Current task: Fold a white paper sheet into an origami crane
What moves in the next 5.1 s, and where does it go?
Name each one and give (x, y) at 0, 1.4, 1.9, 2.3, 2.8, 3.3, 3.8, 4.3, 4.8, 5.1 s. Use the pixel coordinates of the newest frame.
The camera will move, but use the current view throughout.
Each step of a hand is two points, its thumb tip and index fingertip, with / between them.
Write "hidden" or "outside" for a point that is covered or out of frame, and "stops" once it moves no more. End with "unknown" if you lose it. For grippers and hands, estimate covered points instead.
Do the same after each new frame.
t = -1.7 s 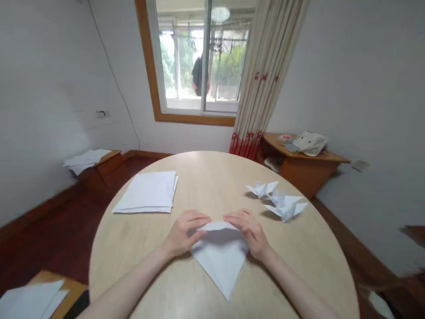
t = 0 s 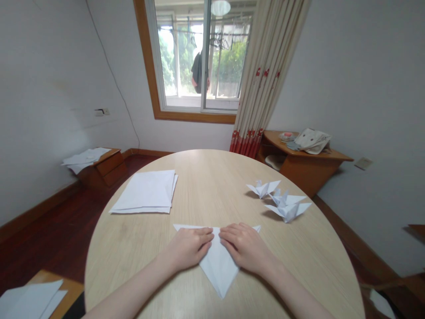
white paper sheet: (218, 251) (215, 244) (213, 241) stops
left hand: (209, 243)/(217, 240) (206, 240)/(219, 227) (206, 235)/(213, 224) (207, 235)/(214, 225) (210, 242)/(216, 226) (210, 243)/(214, 224) (212, 245)/(209, 220) (210, 251)/(209, 220) (204, 270)/(206, 220) (204, 270)/(207, 222)
right hand: (223, 239)/(218, 241) (236, 233)/(225, 226) (245, 227)/(236, 220) (248, 225)/(235, 218) (238, 228)/(224, 217) (217, 240)/(214, 222) (218, 242)/(215, 221) (217, 245)/(218, 220) (217, 260)/(220, 220) (220, 271)/(218, 220)

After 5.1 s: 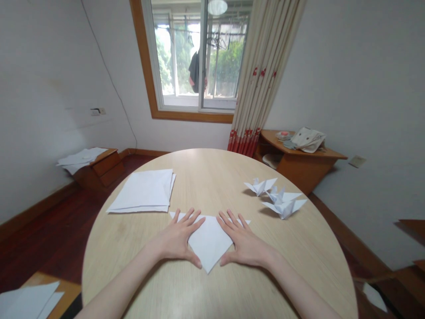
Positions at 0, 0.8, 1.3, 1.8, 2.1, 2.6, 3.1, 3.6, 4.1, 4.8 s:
left hand: (202, 266)/(205, 219) (207, 247)/(209, 219) (196, 229)/(205, 212) (195, 219)/(197, 195) (190, 215)/(198, 196) (197, 225)/(206, 215) (209, 246)/(209, 222) (206, 244)/(209, 219) (195, 224)/(200, 211) (194, 221)/(196, 210)
right hand: (218, 267)/(216, 218) (221, 237)/(216, 223) (233, 229)/(220, 214) (230, 219)/(229, 197) (233, 218)/(229, 197) (226, 226)/(215, 218) (222, 229)/(214, 217) (226, 230)/(220, 222) (226, 232)/(220, 234) (222, 230)/(217, 234)

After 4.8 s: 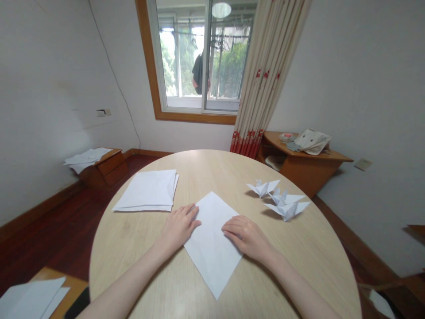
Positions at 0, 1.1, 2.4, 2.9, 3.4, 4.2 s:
white paper sheet: (213, 237) (215, 234) (219, 245) (219, 250) (217, 247) (217, 244)
left hand: (197, 221)/(199, 210) (201, 230)/(198, 200) (199, 223)/(208, 222) (207, 229)/(211, 236) (210, 237)/(213, 237) (211, 241)/(214, 226)
right hand: (225, 231)/(220, 234) (229, 225)/(234, 196) (246, 223)/(229, 212) (223, 231)/(217, 236) (223, 243)/(214, 228) (221, 243)/(217, 221)

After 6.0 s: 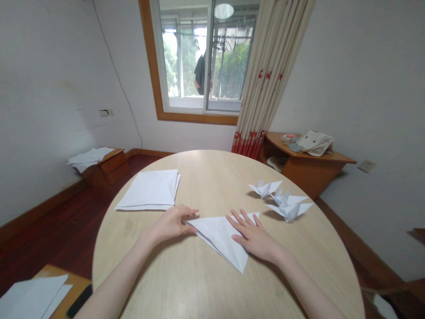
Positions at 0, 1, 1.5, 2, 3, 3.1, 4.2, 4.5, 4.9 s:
white paper sheet: (223, 236) (222, 236) (222, 235) (222, 235) (225, 227) (225, 227) (220, 227) stops
left hand: (197, 230)/(199, 214) (217, 251)/(221, 224) (212, 248)/(213, 218) (205, 239)/(210, 219) (199, 216)/(201, 218) (198, 215)/(201, 217) (193, 218)/(198, 204) (192, 220)/(199, 206) (195, 221)/(205, 215)

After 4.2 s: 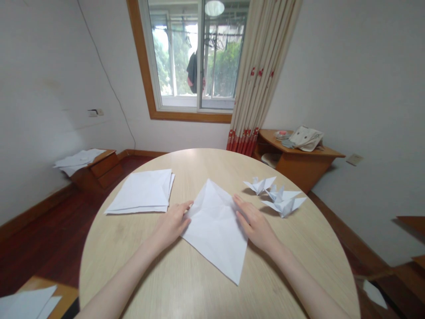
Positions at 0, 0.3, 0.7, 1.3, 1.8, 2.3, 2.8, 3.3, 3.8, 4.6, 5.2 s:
white paper sheet: (215, 226) (215, 228) (215, 228) (220, 226) (222, 223) (224, 220) (222, 215) (216, 212) (210, 212) (208, 216) (208, 215)
left hand: (187, 219)/(193, 204) (187, 221)/(194, 206) (190, 221)/(200, 215) (201, 252)/(203, 220) (201, 244)/(204, 230) (201, 231)/(200, 237) (199, 229)/(197, 234) (205, 234)/(204, 238) (207, 240)/(206, 244) (212, 254)/(218, 233) (213, 257)/(218, 228)
right hand: (239, 213)/(230, 198) (228, 226)/(216, 218) (216, 242)/(210, 221) (223, 235)/(213, 219) (218, 266)/(208, 232) (232, 271)/(210, 236) (237, 241)/(221, 229) (231, 219)/(225, 204) (226, 218)/(231, 195) (225, 219)/(233, 194) (224, 222)/(226, 198)

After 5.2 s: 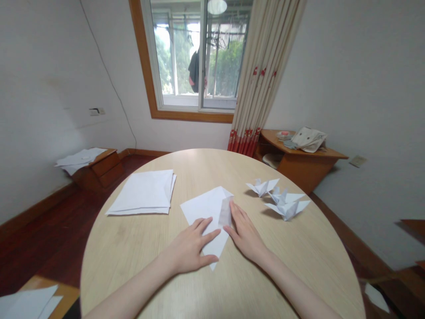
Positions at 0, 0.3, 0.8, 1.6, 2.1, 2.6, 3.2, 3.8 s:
left hand: (216, 261)/(221, 231) (217, 261)/(221, 231) (218, 262)/(220, 231) (209, 241)/(217, 231) stops
right hand: (227, 225)/(229, 200) (229, 225)/(228, 201) (228, 224)/(229, 200) (231, 223)/(235, 226) (230, 226)/(231, 232) (228, 238)/(229, 245) (226, 250)/(225, 257) (231, 223)/(234, 230)

